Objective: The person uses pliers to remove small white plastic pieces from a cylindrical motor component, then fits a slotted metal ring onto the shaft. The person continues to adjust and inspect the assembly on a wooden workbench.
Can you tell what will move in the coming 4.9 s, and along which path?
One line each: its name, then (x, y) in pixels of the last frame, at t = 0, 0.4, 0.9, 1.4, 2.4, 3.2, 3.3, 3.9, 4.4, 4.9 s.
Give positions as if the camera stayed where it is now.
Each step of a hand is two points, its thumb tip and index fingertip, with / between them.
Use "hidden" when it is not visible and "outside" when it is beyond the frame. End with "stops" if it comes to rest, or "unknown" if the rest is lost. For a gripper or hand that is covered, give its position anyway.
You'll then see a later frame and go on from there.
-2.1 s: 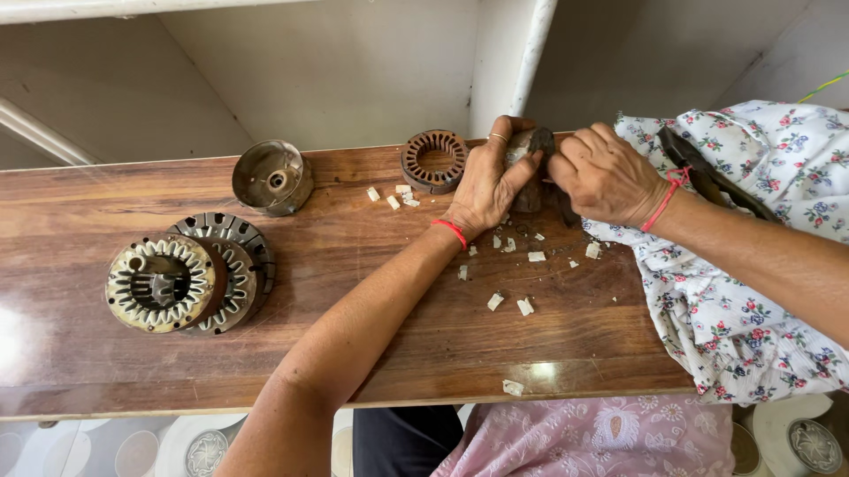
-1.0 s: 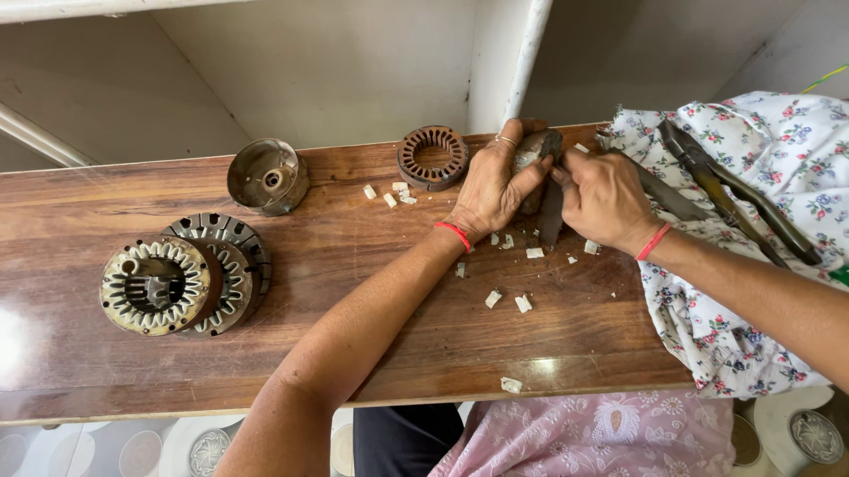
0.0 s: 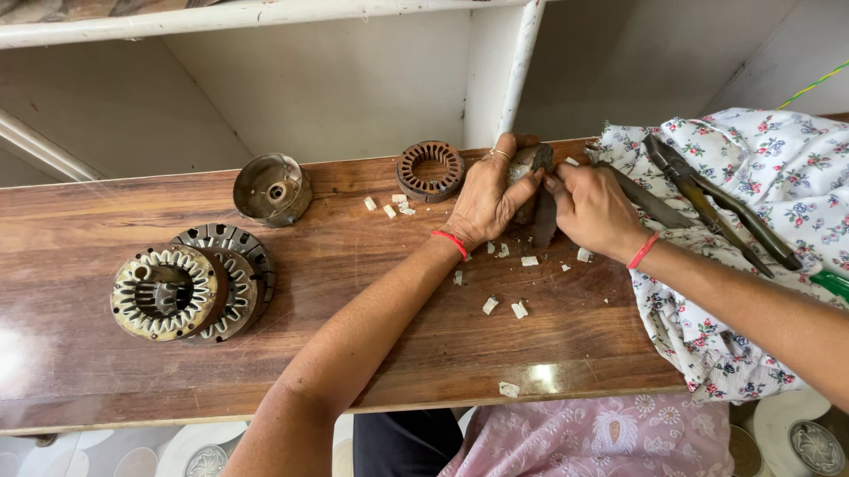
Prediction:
metal motor housing with rotor and shaft: (528, 172) (531, 174) (516, 174) (522, 171) (523, 176) (524, 179) (527, 181) (537, 184) (545, 181) (547, 181)
dark brown sandpaper strip: (544, 219) (557, 229) (601, 212) (618, 227) hidden hidden hidden (625, 235) stops
left hand: (537, 173)/(530, 138) (540, 169)/(533, 137) (523, 164)/(515, 140) (552, 209)/(524, 134) (531, 221)/(514, 128) (532, 222)/(519, 126) (538, 220)/(525, 129) (555, 204)/(541, 140) (523, 139)/(540, 146) (519, 155)/(524, 147)
right hand: (552, 183)/(559, 196) (570, 182)/(568, 186) (595, 192)/(608, 203) (551, 172)/(565, 180) (544, 178)/(563, 178) (551, 162)/(557, 177) (551, 163)/(562, 178) (569, 139)/(571, 166) (600, 143)/(556, 125) (609, 131)/(548, 139)

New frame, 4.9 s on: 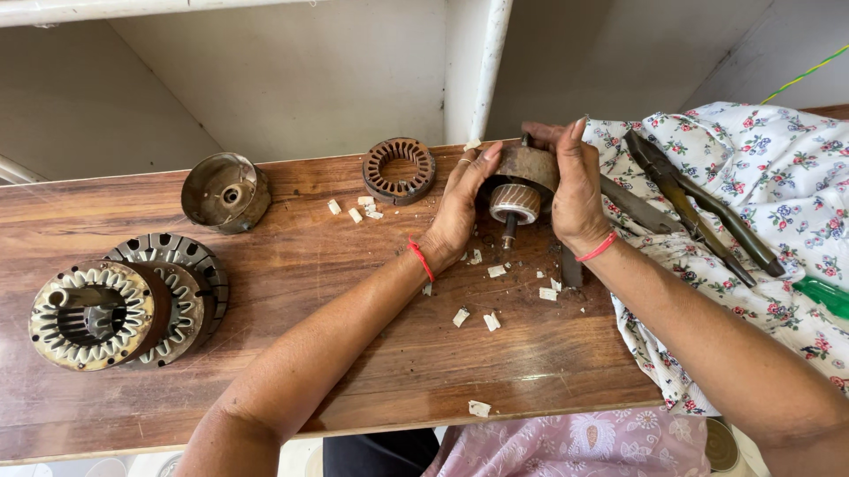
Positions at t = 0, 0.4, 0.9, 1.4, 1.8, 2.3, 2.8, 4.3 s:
metal motor housing with rotor and shaft: (521, 182) (525, 183) (523, 176) (510, 169) (496, 157) (504, 171) (495, 167) (498, 174)
left hand: (491, 154)/(500, 144) (492, 158)/(483, 150) (484, 151)/(484, 146) (492, 154)/(498, 146) (477, 146)/(490, 148) (492, 149)/(496, 140) (483, 143)/(475, 136) (488, 141)/(504, 138)
right hand: (584, 130)/(523, 137) (581, 119)/(528, 135) (571, 114)/(518, 139) (584, 120)/(536, 122) (494, 194)/(509, 192) (481, 204)/(503, 183) (482, 186)/(493, 191) (484, 215)/(524, 190)

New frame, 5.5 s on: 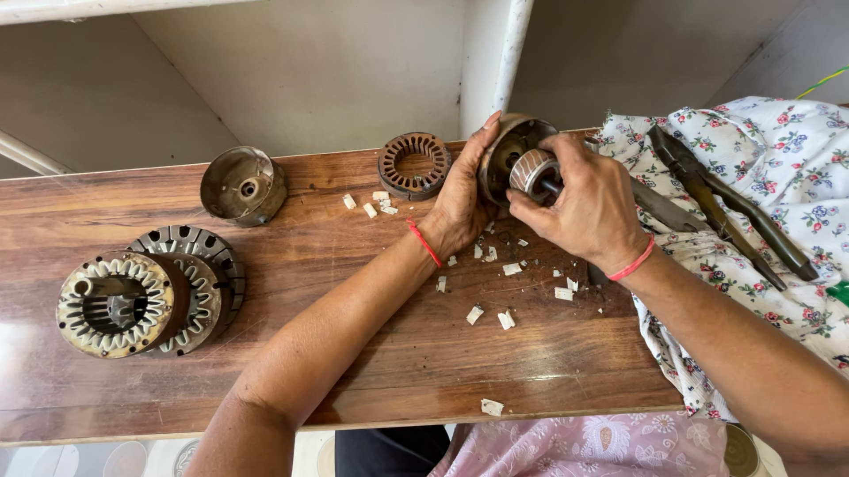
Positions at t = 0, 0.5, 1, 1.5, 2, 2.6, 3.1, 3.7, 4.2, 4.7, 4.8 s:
metal motor housing with rotor and shaft: (520, 162) (507, 171) (509, 174) (515, 160) (532, 159) (511, 167) (507, 167) (534, 143) (542, 148) (539, 141) (533, 143)
left hand: (488, 126)/(509, 117) (464, 124)/(508, 128) (470, 131)/(508, 140) (497, 131)/(484, 119) (550, 230)/(502, 106) (505, 200)/(509, 139) (504, 207)/(511, 142) (544, 181)/(484, 88) (566, 197)/(508, 115) (577, 195)/(518, 99) (568, 189)/(520, 99)
right hand: (511, 193)/(544, 148) (506, 207)/(530, 155) (501, 204)/(538, 159) (526, 176)/(543, 145) (564, 184)/(551, 137) (516, 202)/(534, 157) (518, 199)/(536, 154) (546, 164)/(555, 121) (534, 169)/(576, 123) (540, 185)/(557, 131) (537, 185)/(564, 135)

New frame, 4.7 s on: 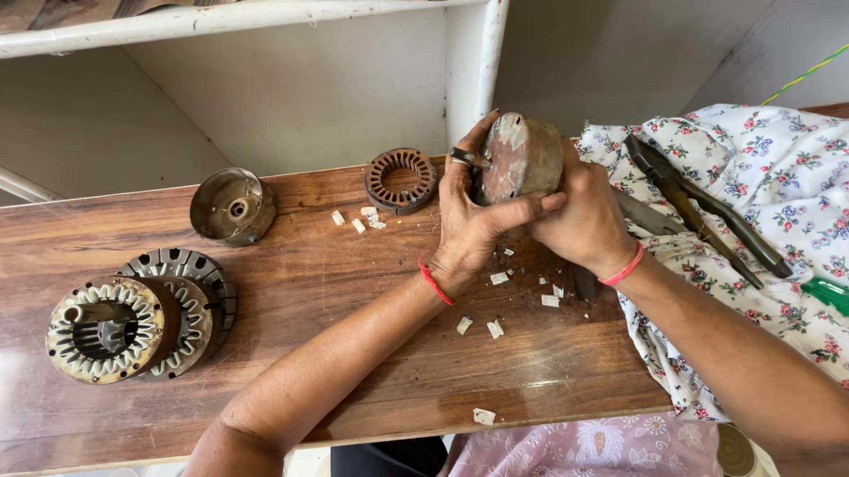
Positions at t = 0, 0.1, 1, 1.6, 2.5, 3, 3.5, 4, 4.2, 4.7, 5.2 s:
metal motor housing with rotor and shaft: (519, 159) (513, 161) (523, 179) (509, 177) (529, 198) (532, 184) (516, 175) (523, 180) (534, 206) (519, 174) (518, 174)
left hand: (555, 211)/(497, 120) (545, 206)/(498, 120) (543, 244)/(513, 135) (525, 202)/(500, 146) (538, 269)/(526, 144) (557, 253)/(518, 135) (538, 190)/(503, 155) (541, 246)/(513, 126) (530, 281)/(551, 152) (532, 187)/(514, 153) (535, 234)/(505, 126)
right hand: (523, 200)/(537, 149) (521, 201)/(544, 152) (515, 230)/(520, 198) (515, 225)/(521, 170) (543, 243)/(505, 184) (534, 241)/(516, 171) (501, 202)/(541, 164) (511, 244)/(500, 168) (550, 248)/(495, 167) (511, 191)/(545, 155) (514, 224)/(506, 180)

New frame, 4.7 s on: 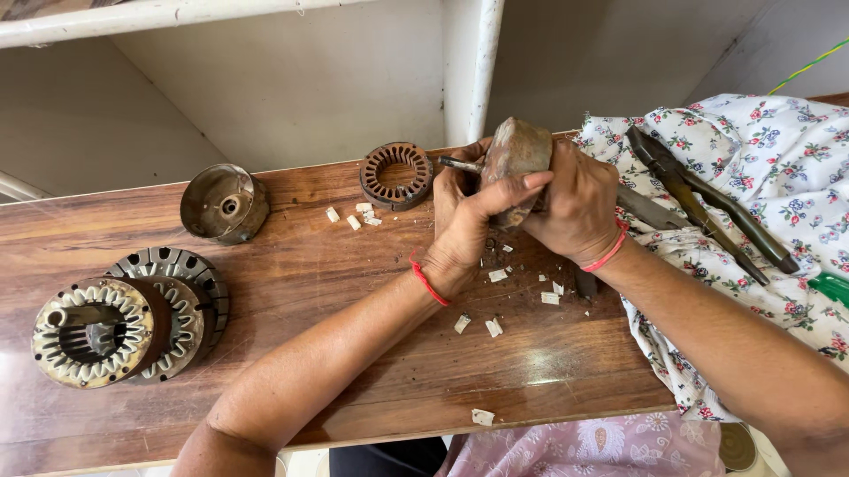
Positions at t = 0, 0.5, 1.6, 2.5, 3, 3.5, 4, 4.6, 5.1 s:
metal motor housing with rotor and shaft: (515, 168) (514, 169) (495, 182) (501, 175) (499, 177) (497, 170) (496, 171) (498, 176) (498, 178)
pliers with olive green handles: (695, 195) (695, 195) (695, 195) (695, 195) (695, 195) (666, 179) (595, 170) (567, 158) (564, 151)
white floral cloth: (724, 257) (724, 257) (724, 257) (724, 257) (724, 257) (724, 257) (724, 257) (706, 256) (708, 262)
left hand: (528, 182)/(510, 146) (532, 231)/(500, 119) (449, 131)/(514, 144) (452, 128)/(523, 143) (451, 134)/(515, 141) (449, 130)/(510, 134) (451, 133)/(509, 137) (458, 137)/(507, 134) (466, 143)/(507, 137)
right hand: (507, 186)/(542, 148) (510, 220)/(502, 175) (597, 122)/(562, 144) (552, 141)/(554, 159) (672, 211)/(706, 180) (702, 245)/(720, 200) (702, 226)/(700, 204) (671, 212)/(646, 173) (645, 205)/(620, 180)

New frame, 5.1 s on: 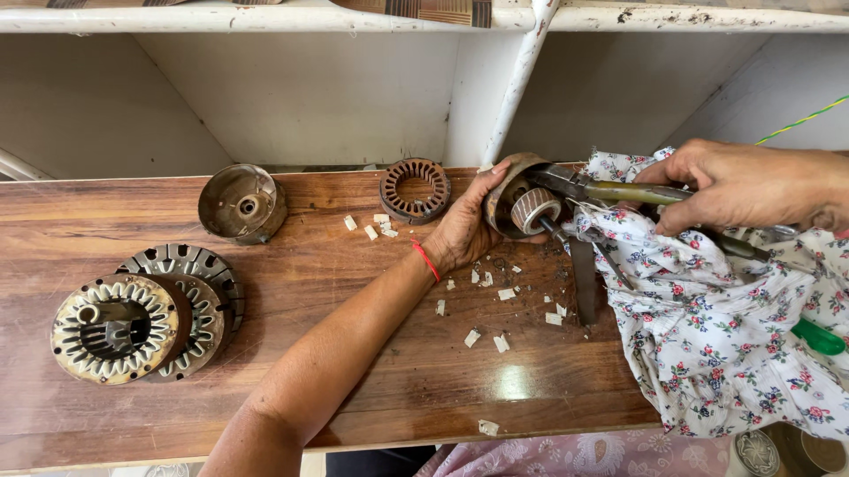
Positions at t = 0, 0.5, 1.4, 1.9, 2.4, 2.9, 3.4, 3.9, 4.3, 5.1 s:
pliers with olive green handles: (630, 197) (617, 199) (601, 232) (614, 250) (606, 259) (611, 271) (583, 290) (635, 265) (623, 286) (596, 252)
white floral cloth: (723, 294) (725, 309) (733, 327) (707, 307) stops
left hand: (499, 163)/(532, 160) (498, 162)/(533, 164) (503, 168)/(530, 164) (483, 165)/(524, 169) (485, 170)/(522, 175) (494, 178)/(511, 178) (491, 180)/(508, 180) (464, 151)/(522, 161) (457, 163)/(524, 172) (477, 164)/(541, 189)
right hand: (653, 234)/(630, 209) (629, 223)/(621, 216) (655, 276)/(628, 222) (664, 281)/(641, 273) (665, 315)/(637, 289) (665, 292)/(638, 285) (663, 294)/(607, 278) (659, 311)/(681, 283) (648, 272)/(660, 273) (639, 253)/(639, 241)

